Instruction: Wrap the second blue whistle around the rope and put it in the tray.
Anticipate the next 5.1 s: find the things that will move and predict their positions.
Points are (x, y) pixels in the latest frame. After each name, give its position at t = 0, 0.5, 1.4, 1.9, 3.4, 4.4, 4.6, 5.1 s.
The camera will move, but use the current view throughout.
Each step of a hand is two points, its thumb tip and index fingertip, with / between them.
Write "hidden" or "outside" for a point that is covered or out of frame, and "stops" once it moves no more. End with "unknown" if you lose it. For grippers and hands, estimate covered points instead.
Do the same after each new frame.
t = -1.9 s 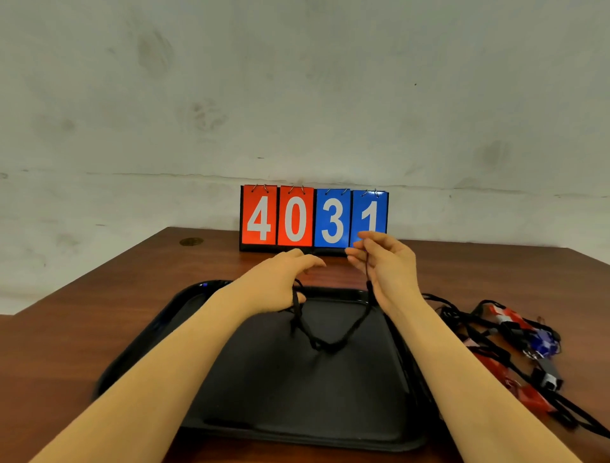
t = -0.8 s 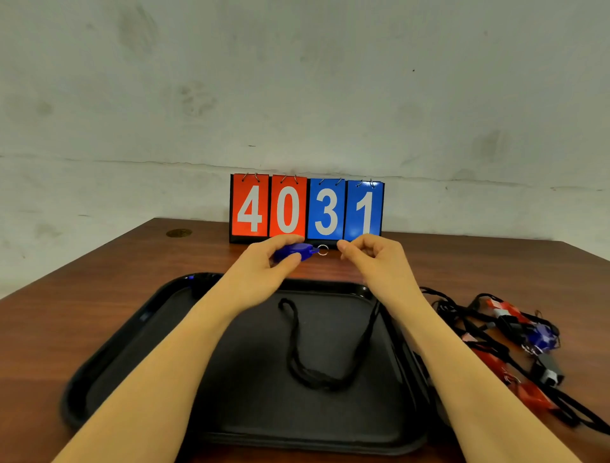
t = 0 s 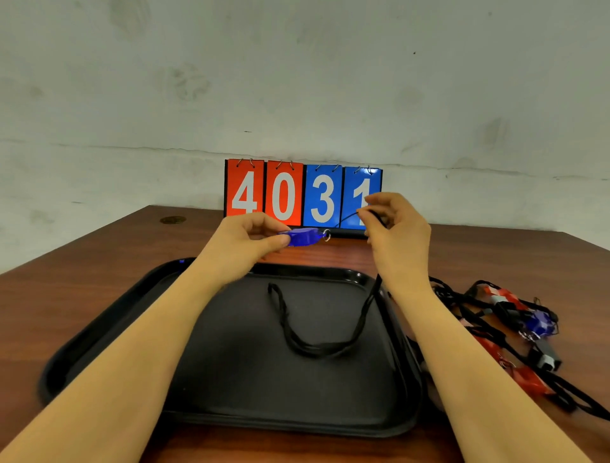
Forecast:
blue whistle with black lanyard: (304, 237) (303, 206) (297, 244) (324, 272) (310, 236) (323, 226) (308, 212) (303, 226)
left hand: (288, 234)/(290, 228) (289, 223)/(293, 213) (295, 241)/(298, 223) (308, 265)/(311, 254) (296, 232)/(296, 223) (304, 230)/(307, 219) (290, 219)/(289, 211) (285, 222)/(283, 215)
right hand: (363, 210)/(364, 197) (322, 234)/(314, 220) (296, 264)/(290, 259) (321, 245)/(315, 238) (321, 226)/(317, 224) (328, 231)/(321, 232) (307, 243)/(301, 242) (296, 248)/(290, 249)

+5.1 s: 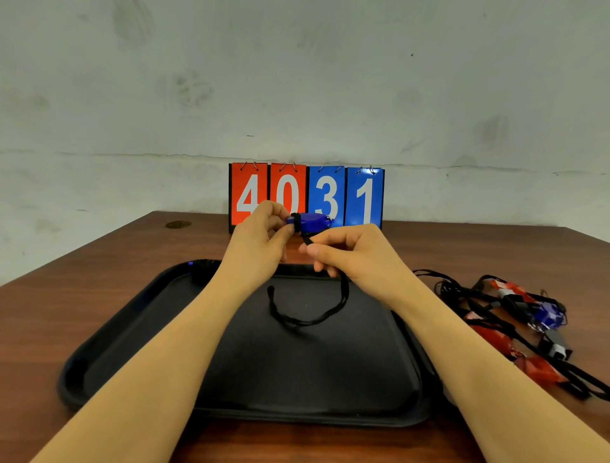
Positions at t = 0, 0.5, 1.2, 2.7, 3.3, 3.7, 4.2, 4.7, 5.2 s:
blue whistle with black lanyard: (312, 223) (307, 232) (330, 251) (315, 239) (332, 241) (323, 220) (303, 224) (310, 241) (324, 244)
left hand: (293, 220)/(292, 213) (297, 229)/(298, 223) (312, 246)/(316, 240) (298, 235)/(300, 228) (311, 239)/(313, 234) (304, 223)/(306, 218) (287, 222)/(286, 215) (295, 238)/(296, 231) (306, 242)/(310, 234)
right hand: (306, 245)/(300, 246) (325, 236)/(318, 228) (341, 224)/(331, 219) (329, 226)/(321, 225) (338, 221)/(336, 214) (323, 235)/(318, 243) (309, 249)/(299, 246) (325, 238)/(317, 226) (336, 227)/(332, 221)

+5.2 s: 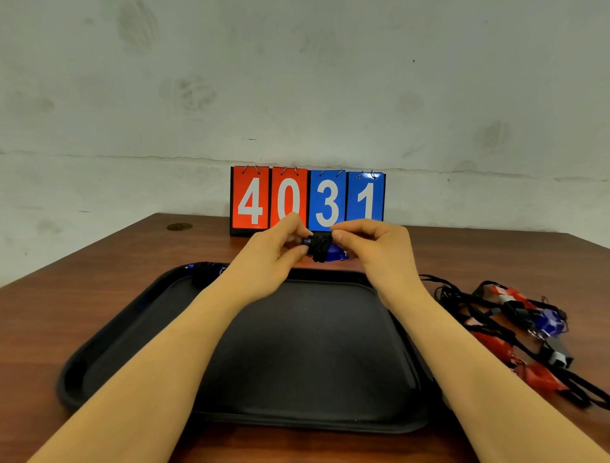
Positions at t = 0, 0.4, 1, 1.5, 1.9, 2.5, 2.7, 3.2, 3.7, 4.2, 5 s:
blue whistle with black lanyard: (324, 248) (328, 234) (320, 231) (320, 233) (318, 236) (320, 237) (319, 236) (315, 237) (310, 233) (311, 233) (310, 239)
left hand: (306, 245)/(310, 237) (310, 237)/(314, 228) (309, 223)/(304, 225) (320, 236)/(322, 223) (323, 241)/(329, 215) (328, 246)/(328, 219) (327, 246)/(327, 220) (323, 246)/(323, 225) (320, 238)/(314, 218) (320, 231)/(321, 225) (324, 240)/(320, 230)
right hand: (336, 231)/(333, 225) (340, 233)/(335, 221) (328, 235)/(321, 226) (332, 233)/(329, 230) (332, 232)/(335, 232) (336, 227)/(340, 225) (334, 230)/(336, 227) (334, 232)/(328, 227) (329, 230)/(326, 223) (327, 232)/(328, 223) (327, 239)/(325, 235)

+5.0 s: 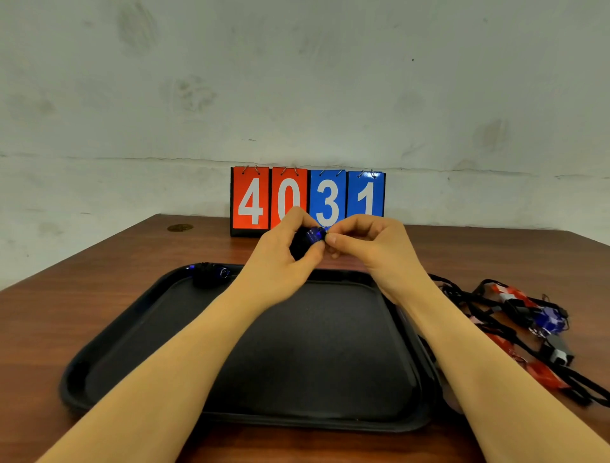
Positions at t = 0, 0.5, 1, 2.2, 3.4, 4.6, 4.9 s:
blue whistle with black lanyard: (310, 239) (317, 244) (312, 237) (318, 237) (313, 243) (301, 235) (268, 244)
left hand: (324, 240)/(320, 230) (331, 250)/(327, 237) (324, 239)/(326, 229) (327, 243)/(322, 222) (324, 249)/(314, 231) (305, 247)/(305, 221) (267, 248)/(273, 226)
right hand: (327, 238)/(325, 235) (331, 246)/(332, 240) (330, 239)/(328, 238) (328, 235)/(331, 239) (329, 237)/(326, 242) (316, 234)/(314, 230) (282, 245)/(281, 238)

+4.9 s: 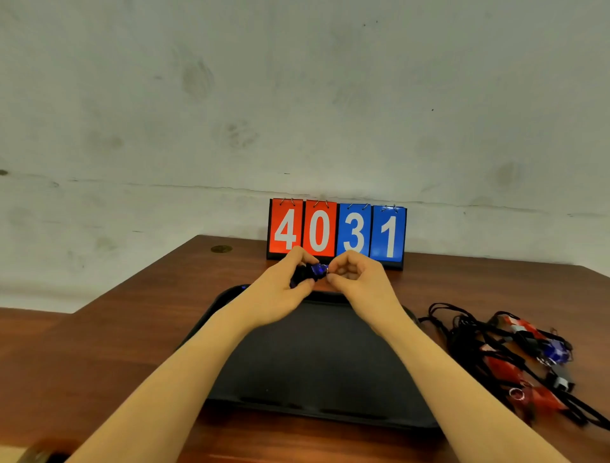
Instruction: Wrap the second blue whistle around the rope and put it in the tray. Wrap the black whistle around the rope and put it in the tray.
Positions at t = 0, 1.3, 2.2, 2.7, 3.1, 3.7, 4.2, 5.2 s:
blue whistle with black lanyard: (311, 273) (243, 314) (234, 321) stops
black whistle with black lanyard: hidden hidden hidden hidden hidden (447, 323) (401, 287) (368, 270)
left hand: (315, 279)/(321, 262) (243, 320)/(240, 304) (297, 303)/(300, 296) (416, 321)/(417, 320) (422, 312)/(424, 303) (419, 271)/(422, 272) (398, 278)/(408, 277) (363, 277)/(363, 258)
right hand: (326, 276)/(326, 271) (253, 319)/(254, 317) (317, 307)/(312, 313) (440, 321)/(432, 325) (435, 326)/(443, 330) (432, 292)/(431, 292) (415, 269)/(407, 265) (393, 260)/(391, 254)

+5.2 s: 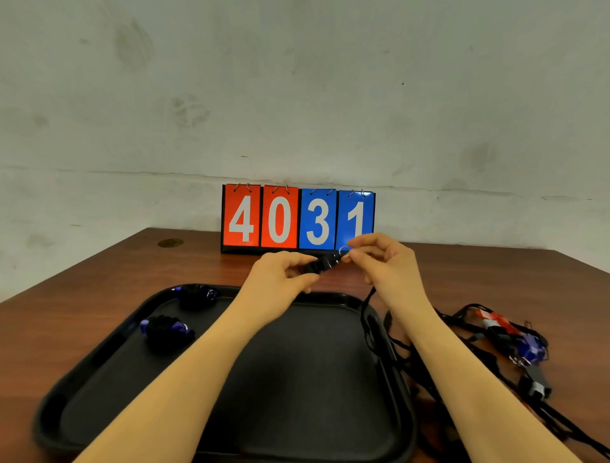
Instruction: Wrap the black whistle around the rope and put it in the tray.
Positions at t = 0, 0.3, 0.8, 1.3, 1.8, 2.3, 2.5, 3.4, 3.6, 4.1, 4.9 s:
black whistle with black lanyard: (322, 263) (310, 257) (319, 251) (320, 240) (308, 270) (333, 285) (340, 291) (322, 250) (321, 253) (327, 272) (324, 253)
left hand: (316, 272)/(318, 250) (295, 258)/(301, 238) (304, 263)/(312, 252) (305, 256)/(311, 249) (305, 266)/(310, 251) (318, 283)/(325, 273) (323, 287)/(329, 277) (301, 255)/(300, 245) (301, 254)/(300, 245) (310, 268)/(318, 260) (302, 256)/(307, 246)
right hand: (351, 251)/(349, 244) (350, 252)/(349, 256) (363, 250)/(361, 233) (319, 273)/(315, 266) (308, 280)/(306, 274) (328, 266)/(323, 259) (332, 265)/(327, 259) (311, 278)/(305, 273) (307, 277)/(301, 274) (337, 256)/(331, 256) (324, 274)/(319, 267)

